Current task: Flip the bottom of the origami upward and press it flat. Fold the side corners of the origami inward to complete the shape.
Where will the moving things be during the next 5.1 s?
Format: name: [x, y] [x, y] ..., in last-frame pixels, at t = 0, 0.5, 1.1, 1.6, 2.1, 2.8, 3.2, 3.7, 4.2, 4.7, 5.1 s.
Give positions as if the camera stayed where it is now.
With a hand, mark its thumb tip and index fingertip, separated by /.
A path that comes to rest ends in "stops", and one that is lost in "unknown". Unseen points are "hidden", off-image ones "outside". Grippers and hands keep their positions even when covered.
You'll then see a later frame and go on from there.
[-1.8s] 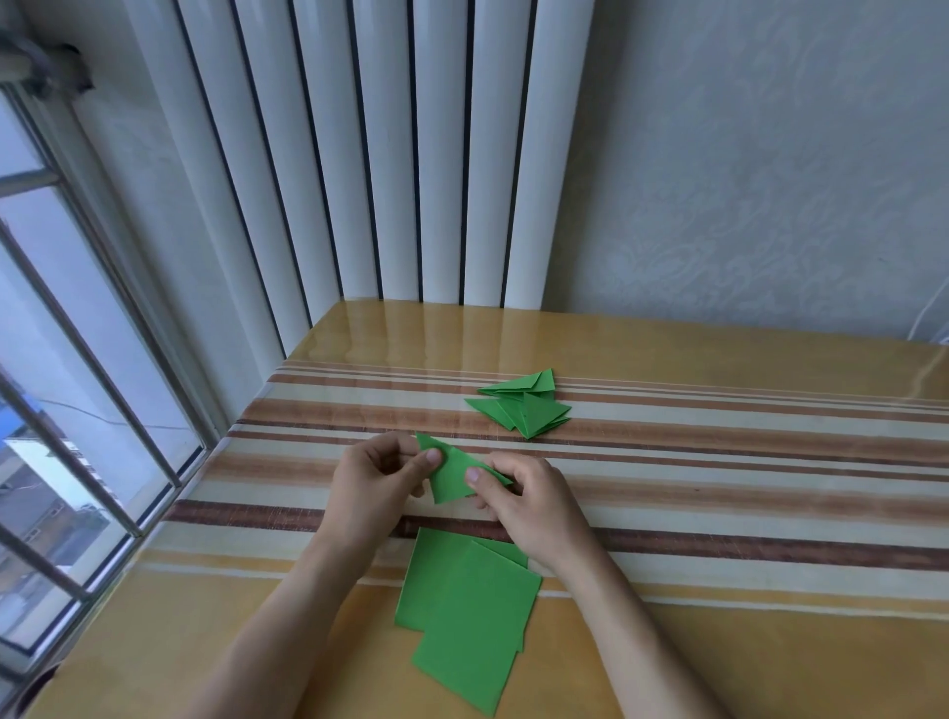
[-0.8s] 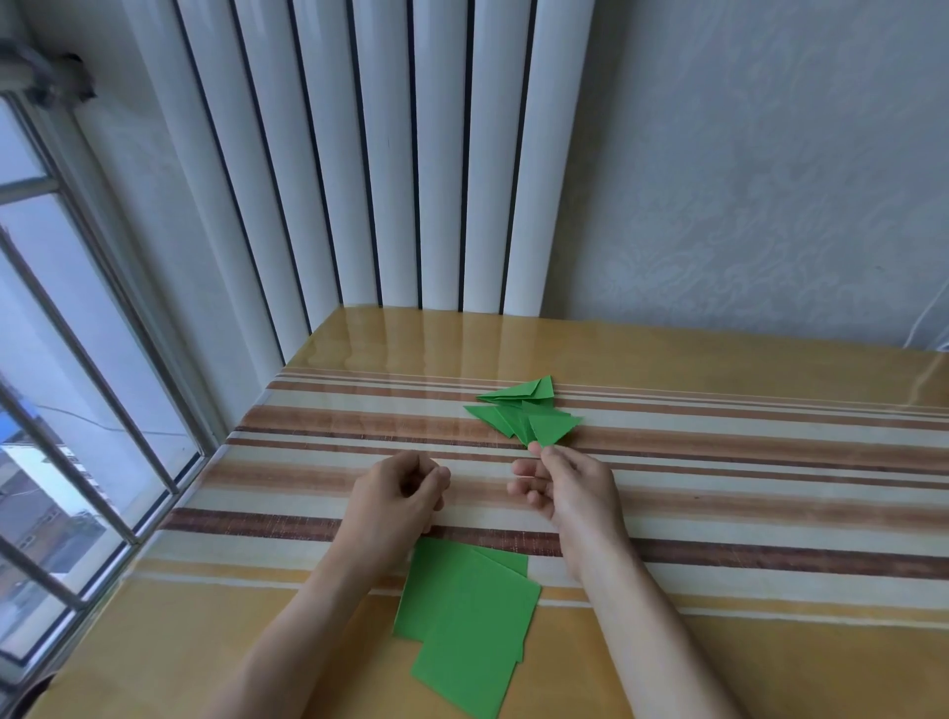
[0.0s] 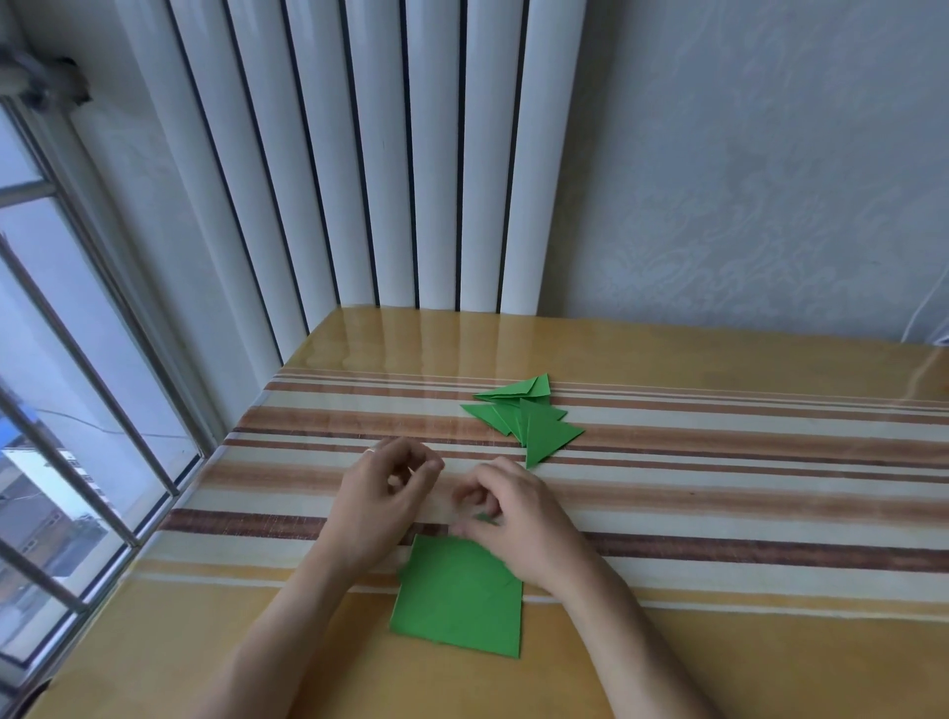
green origami paper: [459, 551] [450, 508] [464, 495] [450, 496] [452, 524] [444, 507] [447, 499] [476, 501] [465, 512] [463, 517] [463, 523]
flat green paper square: [460, 597] [460, 597] [460, 597] [460, 597] [433, 641] [386, 674] stops
left hand: [438, 461]/[440, 469] [480, 539]/[461, 454] [434, 459]/[436, 481] [437, 448]/[441, 468] [454, 475]/[451, 491] [462, 480]/[468, 468] [451, 469]/[454, 459] [457, 477]/[460, 481] [455, 465]/[460, 471] [453, 463]/[458, 470] [450, 459]/[454, 468]
right hand: [448, 522]/[457, 493] [474, 482]/[475, 470] [483, 464]/[499, 451] [461, 484]/[462, 468] [472, 468]/[452, 457] [466, 472]/[474, 474] [465, 468]/[460, 468] [474, 458]/[466, 467] [454, 484]/[458, 501] [448, 489]/[458, 509] [445, 494]/[452, 512]

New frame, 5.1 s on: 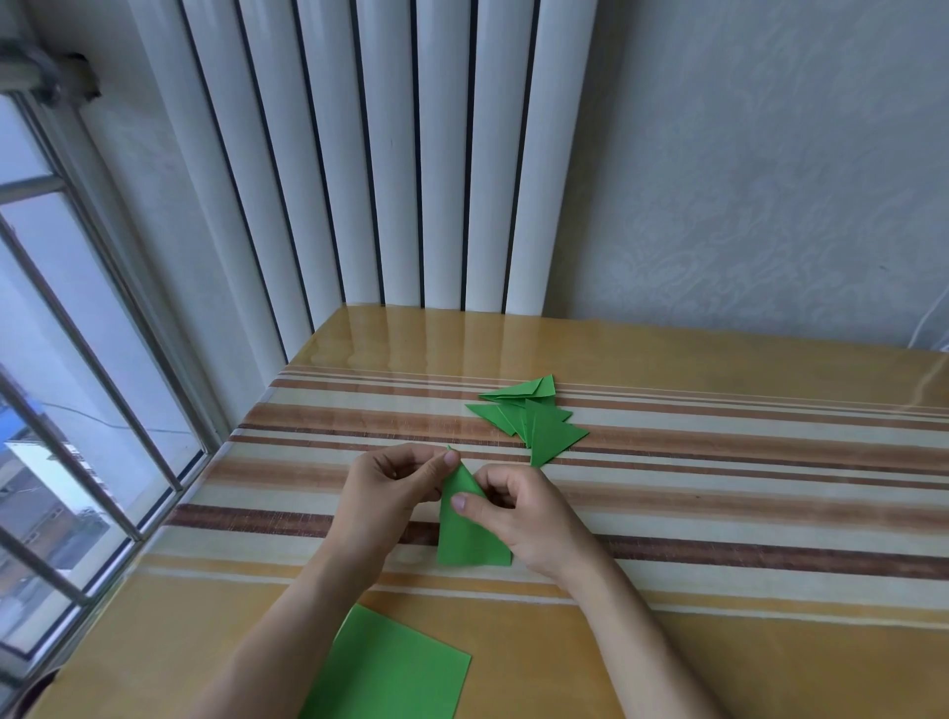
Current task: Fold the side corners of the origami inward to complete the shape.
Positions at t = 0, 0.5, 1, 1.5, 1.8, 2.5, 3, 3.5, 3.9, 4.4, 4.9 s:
green origami paper: [469, 523] [465, 526] [478, 498] [482, 506] [480, 505] [487, 527] [474, 502] [454, 480] [452, 489] [496, 479] [487, 463]
left hand: [455, 459]/[459, 468] [445, 452]/[445, 476] [459, 470]/[468, 473] [463, 479]/[469, 475] [463, 478]/[469, 481] [474, 498]/[475, 494] [456, 475]/[459, 474] [435, 458]/[438, 456] [441, 458]/[443, 465] [447, 464]/[451, 479] [459, 473]/[459, 488]
right hand: [450, 493]/[457, 511] [446, 500]/[456, 515] [470, 462]/[469, 480] [476, 459]/[474, 468] [476, 463]/[471, 468] [494, 448]/[495, 463] [483, 457]/[482, 468] [475, 470]/[471, 481] [472, 483]/[469, 492] [499, 443]/[498, 453] [478, 468]/[480, 447]

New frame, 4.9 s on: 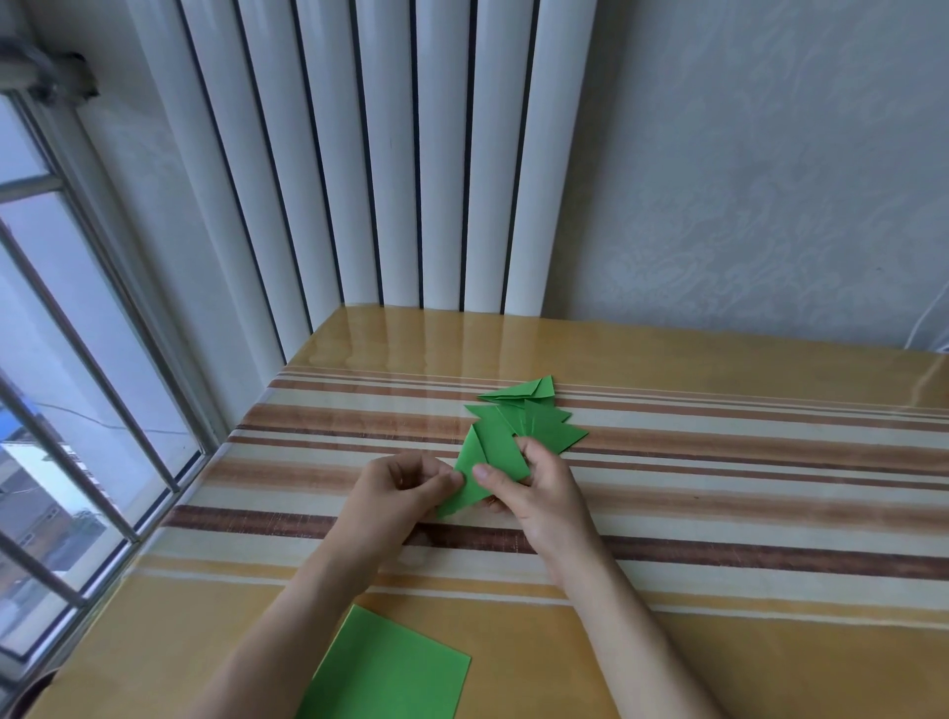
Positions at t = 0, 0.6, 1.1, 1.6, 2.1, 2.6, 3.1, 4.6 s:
green origami paper: [486, 464] [466, 467] [465, 483] [470, 489] [466, 499] [470, 501] [469, 497] [457, 493]
left hand: [459, 474]/[458, 489] [432, 455]/[440, 458] [425, 438]/[443, 451] [450, 460]/[448, 468] [442, 454]/[446, 470] [452, 458]/[455, 484] [451, 460]/[459, 476] [455, 474]/[459, 490]
right hand: [477, 469]/[479, 448] [477, 473]/[477, 445] [484, 473]/[459, 462] [495, 450]/[471, 445] [463, 472]/[459, 475] [461, 470]/[460, 483] [456, 480]/[465, 486] [469, 473]/[470, 485]

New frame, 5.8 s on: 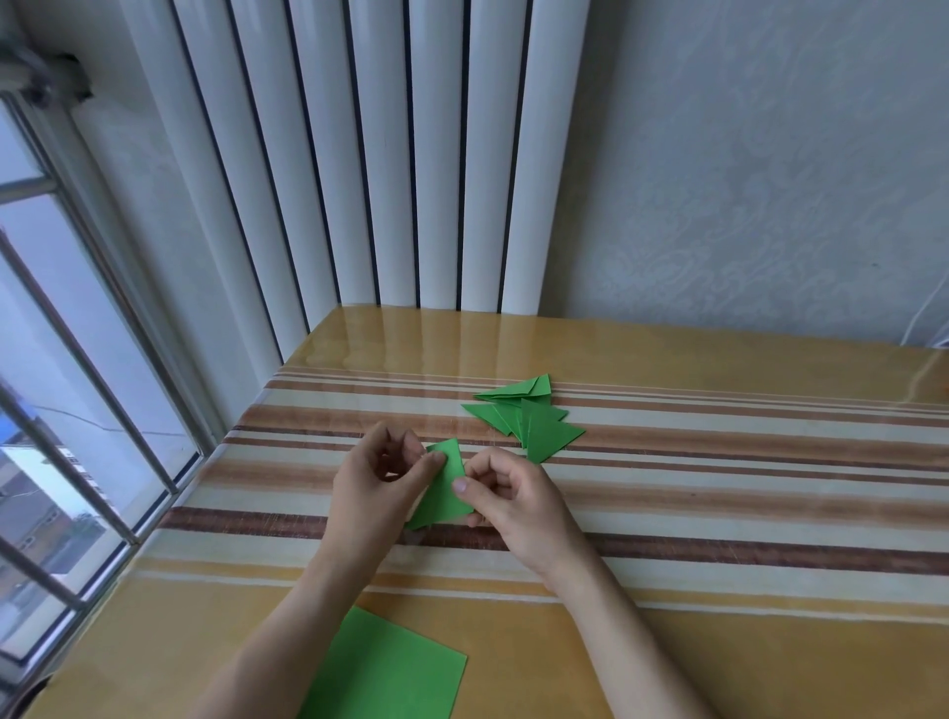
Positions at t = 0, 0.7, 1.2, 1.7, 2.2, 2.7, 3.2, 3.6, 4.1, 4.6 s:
green origami paper: [442, 489] [448, 493] [459, 497] [466, 504] [463, 503] [477, 500] [469, 511] [472, 510] [460, 468] [463, 477]
left hand: [437, 456]/[423, 464] [455, 476]/[447, 452] [459, 472]/[453, 448] [462, 472]/[461, 456] [456, 481]/[461, 458] [473, 486]/[470, 491] [464, 476]/[460, 500] [467, 478]/[462, 504] [440, 477]/[446, 434] [467, 479]/[455, 448]
right hand: [457, 482]/[461, 493] [461, 474]/[457, 483] [466, 468]/[461, 481] [471, 459]/[464, 476] [467, 464]/[466, 478] [478, 451]/[479, 457] [465, 462]/[474, 479] [478, 448]/[482, 480] [478, 467]/[484, 460] [462, 459]/[476, 476]

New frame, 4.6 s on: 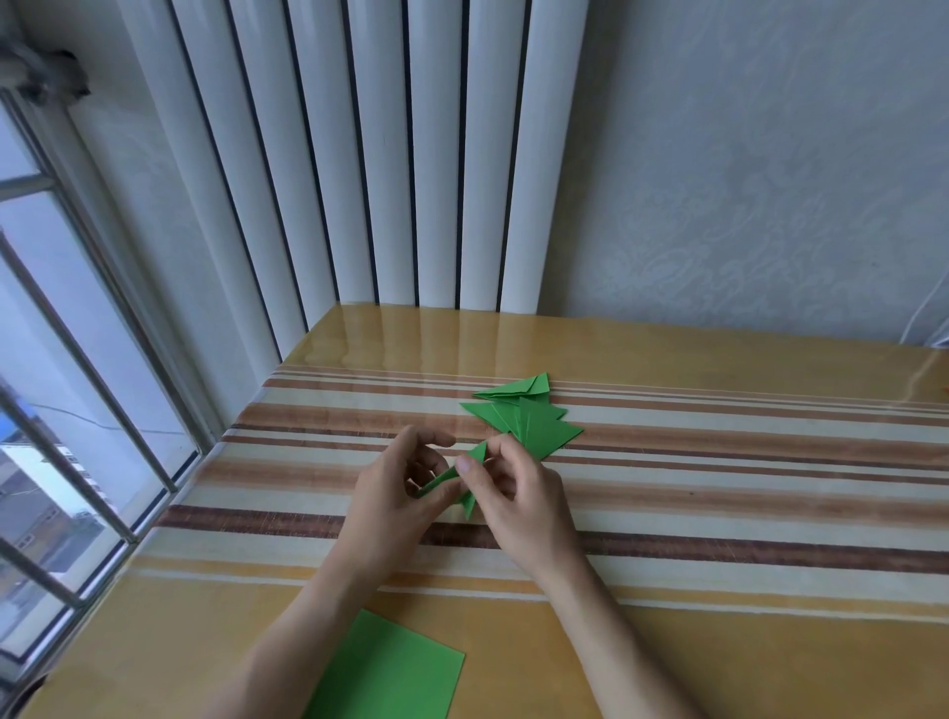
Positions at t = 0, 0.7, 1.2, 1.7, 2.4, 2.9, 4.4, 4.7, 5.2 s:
green origami paper: [461, 476] [459, 485] [456, 480] [455, 512] [451, 498] [451, 506] [479, 484] [473, 490] [465, 476]
left hand: [465, 478]/[453, 447] [476, 511]/[463, 467] [432, 471]/[442, 461] [448, 470]/[453, 467] [427, 460]/[436, 467] [429, 459]/[433, 461] [444, 469]/[447, 465] [449, 474]/[441, 459] [439, 466]/[441, 469]
right hand: [460, 458]/[474, 474] [482, 461]/[500, 493] [482, 464]/[477, 474] [472, 474]/[469, 476] [478, 471]/[451, 459] [489, 475]/[446, 465] [492, 456]/[490, 469] [482, 462]/[476, 469] [448, 468]/[461, 465]

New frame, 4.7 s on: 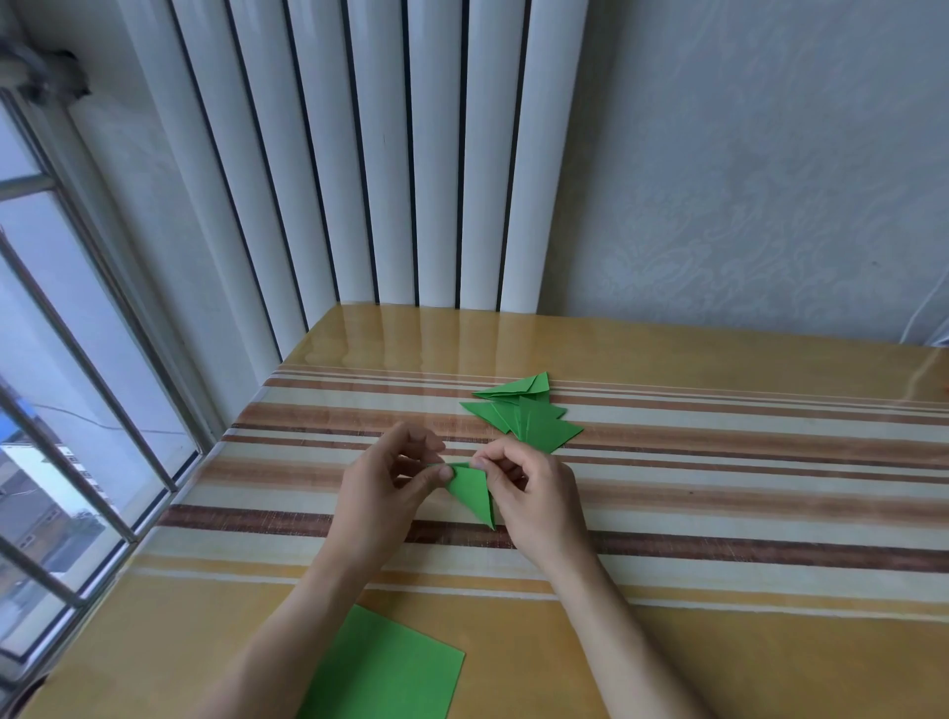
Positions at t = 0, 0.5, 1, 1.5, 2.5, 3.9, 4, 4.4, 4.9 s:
green origami paper: [473, 489] [465, 475] [468, 477] [479, 482] [471, 458] [476, 455] [474, 454] [465, 448] [465, 451]
left hand: [449, 473]/[441, 458] [439, 465]/[441, 468] [457, 473]/[458, 472] [449, 467]/[457, 486] [443, 460]/[451, 472] [464, 485]/[455, 508] [461, 483]/[454, 505] [452, 477]/[449, 498] [454, 479]/[451, 496]
right hand: [482, 461]/[476, 468] [448, 467]/[461, 464] [470, 463]/[479, 470] [487, 445]/[495, 481] [463, 471]/[475, 455] [515, 435]/[503, 467] [514, 434]/[501, 467] [461, 474]/[469, 488] [470, 462]/[480, 484]

